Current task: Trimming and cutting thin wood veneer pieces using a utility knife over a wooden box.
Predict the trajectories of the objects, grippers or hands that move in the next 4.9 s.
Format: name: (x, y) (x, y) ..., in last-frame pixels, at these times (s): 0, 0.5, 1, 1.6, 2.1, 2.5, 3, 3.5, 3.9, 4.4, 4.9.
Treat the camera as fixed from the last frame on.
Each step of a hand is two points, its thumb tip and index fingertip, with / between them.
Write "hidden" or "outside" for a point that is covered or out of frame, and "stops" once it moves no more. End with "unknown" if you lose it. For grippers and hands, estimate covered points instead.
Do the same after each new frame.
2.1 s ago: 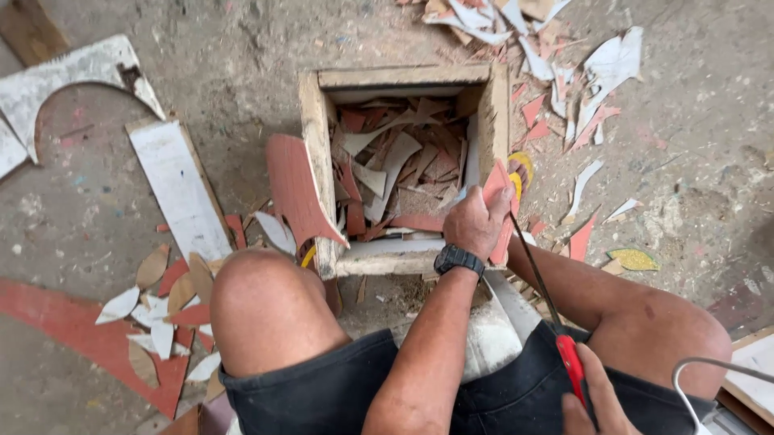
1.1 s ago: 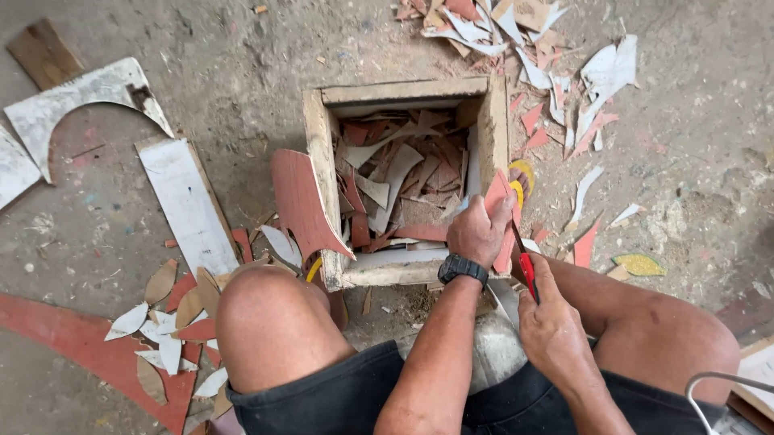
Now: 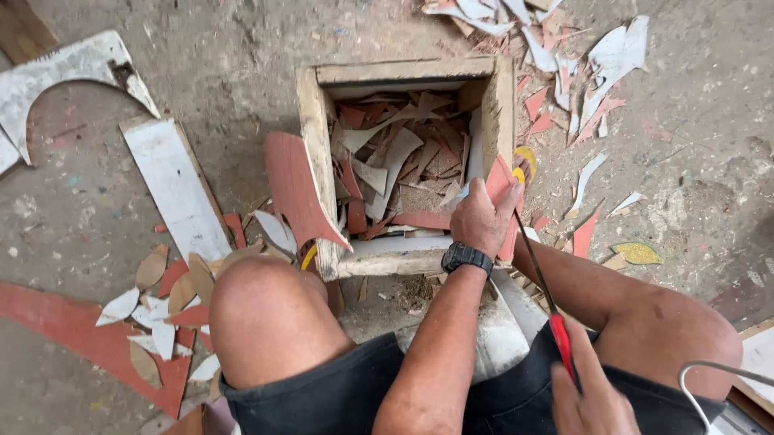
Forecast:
red-handled knife: (553, 311) (534, 272) (522, 241) (533, 272) (543, 295) (522, 234) (532, 272) (523, 237) (540, 281) (562, 303) (528, 214)
small pointed red veneer piece: (504, 203) (503, 202) (506, 205) (505, 204) (502, 203) (506, 206) (506, 200) (507, 206) (507, 202) (508, 180) (506, 176)
left hand: (519, 185)/(488, 196) (519, 185)/(488, 196) (520, 184)/(490, 196) (522, 185)/(489, 194) (522, 185)/(490, 196) (526, 186)/(493, 198) (523, 185)/(490, 196) (521, 185)/(490, 198) (524, 183)/(492, 194) (526, 159)/(491, 172) (526, 157)/(491, 173)
right hand: (561, 363)/(563, 312) (539, 325)/(548, 278) (525, 274)/(536, 236) (539, 319)/(540, 275) (547, 344)/(554, 294) (520, 272)/(521, 235) (535, 314)/(544, 274) (522, 265)/(528, 230) (543, 322)/(551, 279) (568, 349)/(575, 301) (532, 248)/(536, 215)

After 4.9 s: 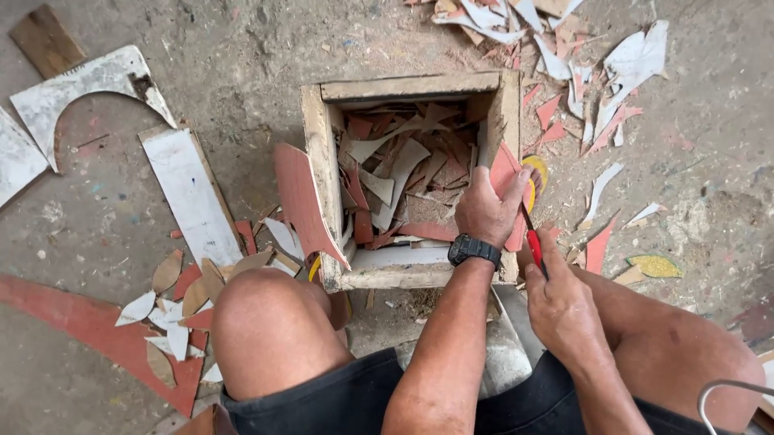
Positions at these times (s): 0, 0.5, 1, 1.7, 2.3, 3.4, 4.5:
red-handled knife: (531, 232) (528, 228) (527, 226) (531, 229) (526, 222) (551, 295) (551, 284)
left hand: (529, 174)/(494, 189) (523, 171)/(491, 173) (509, 154)/(495, 164) (527, 146)/(494, 142) (531, 150)/(492, 132) (520, 180)/(496, 200) (521, 174)/(494, 193)
right hand: (534, 268)/(540, 232) (525, 260)/(532, 225) (525, 261)/(532, 225) (531, 263)/(536, 225) (523, 256)/(534, 220) (557, 338)/(560, 296) (547, 323)/(557, 270)

